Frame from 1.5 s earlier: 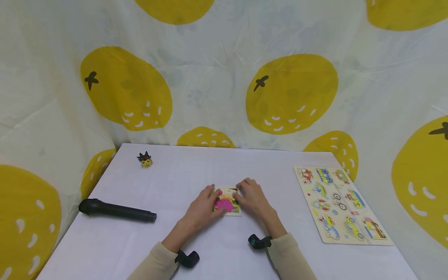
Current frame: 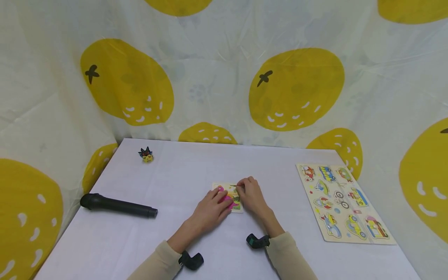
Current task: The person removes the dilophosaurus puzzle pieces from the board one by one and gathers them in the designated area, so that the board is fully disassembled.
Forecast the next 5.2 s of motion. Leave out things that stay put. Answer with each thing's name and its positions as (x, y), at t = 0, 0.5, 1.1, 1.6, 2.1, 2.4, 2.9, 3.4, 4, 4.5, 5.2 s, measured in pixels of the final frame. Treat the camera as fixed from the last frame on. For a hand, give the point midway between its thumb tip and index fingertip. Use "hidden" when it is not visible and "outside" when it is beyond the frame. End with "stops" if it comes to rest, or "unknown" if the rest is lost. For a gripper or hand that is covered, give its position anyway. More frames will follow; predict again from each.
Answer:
cream puzzle piece with dark tree: (235, 187) (235, 188) (235, 187) (235, 187) (235, 188) (235, 187) (236, 185) (246, 181) (265, 175) (269, 175) (270, 173)
right hand: (242, 188) (242, 187) (241, 187) (241, 186) (241, 186) (240, 185) (242, 182) (253, 177) (272, 174) (277, 174) (278, 172)

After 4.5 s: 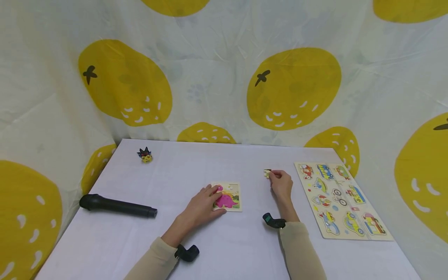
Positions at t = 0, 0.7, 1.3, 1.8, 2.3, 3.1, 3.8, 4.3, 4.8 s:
right hand: (276, 173) (277, 171) (277, 171) (265, 174) (249, 178) (235, 189) (236, 188) (234, 186) (237, 183)

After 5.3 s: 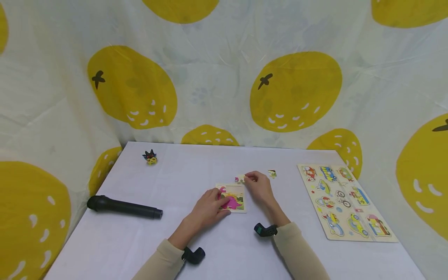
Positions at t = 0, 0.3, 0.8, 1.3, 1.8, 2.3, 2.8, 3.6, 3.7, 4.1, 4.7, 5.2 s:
cream puzzle piece with pink tip: (239, 180) (248, 174) (257, 172) stops
right hand: (250, 178) (258, 173) (268, 171) (266, 172) (265, 173) (263, 171) (247, 175) (229, 191) stops

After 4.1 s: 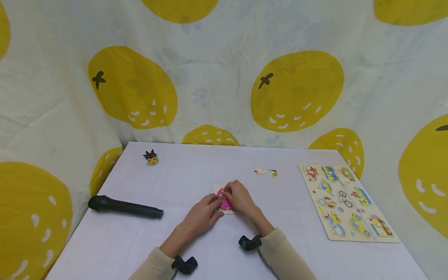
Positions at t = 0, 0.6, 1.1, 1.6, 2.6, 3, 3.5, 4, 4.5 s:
pink dinosaur head puzzle piece: (221, 191) (220, 191) (219, 190) (222, 186) (247, 172) stops
right hand: (228, 194) (228, 192) (226, 192) (230, 187) (254, 173) (258, 173) (255, 175) (255, 174) (252, 178)

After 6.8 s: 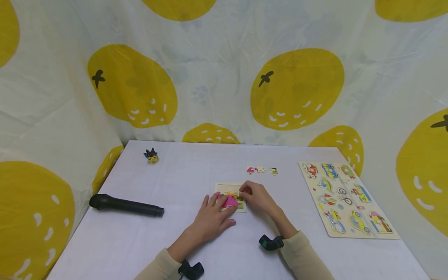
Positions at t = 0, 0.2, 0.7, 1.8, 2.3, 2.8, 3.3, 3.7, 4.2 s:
orange and green puzzle piece: (238, 196) (238, 196) (239, 196) (258, 182) (271, 179) (274, 180) (274, 180) (274, 181) hidden
left hand: (240, 215) (241, 215) (241, 216) (231, 208) stops
right hand: (244, 194) (245, 194) (245, 193) (266, 181) (281, 179) (284, 180) (284, 181) (283, 178) (274, 176)

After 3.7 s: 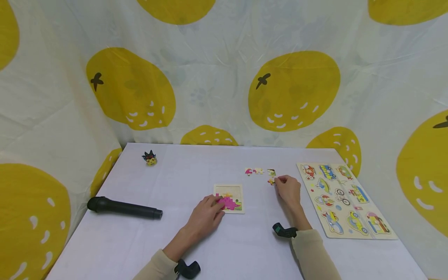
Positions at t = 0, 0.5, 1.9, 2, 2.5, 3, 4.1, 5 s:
right hand: (282, 179) (272, 177) (242, 204) (243, 205) (243, 207) (243, 206) (242, 204) (246, 200)

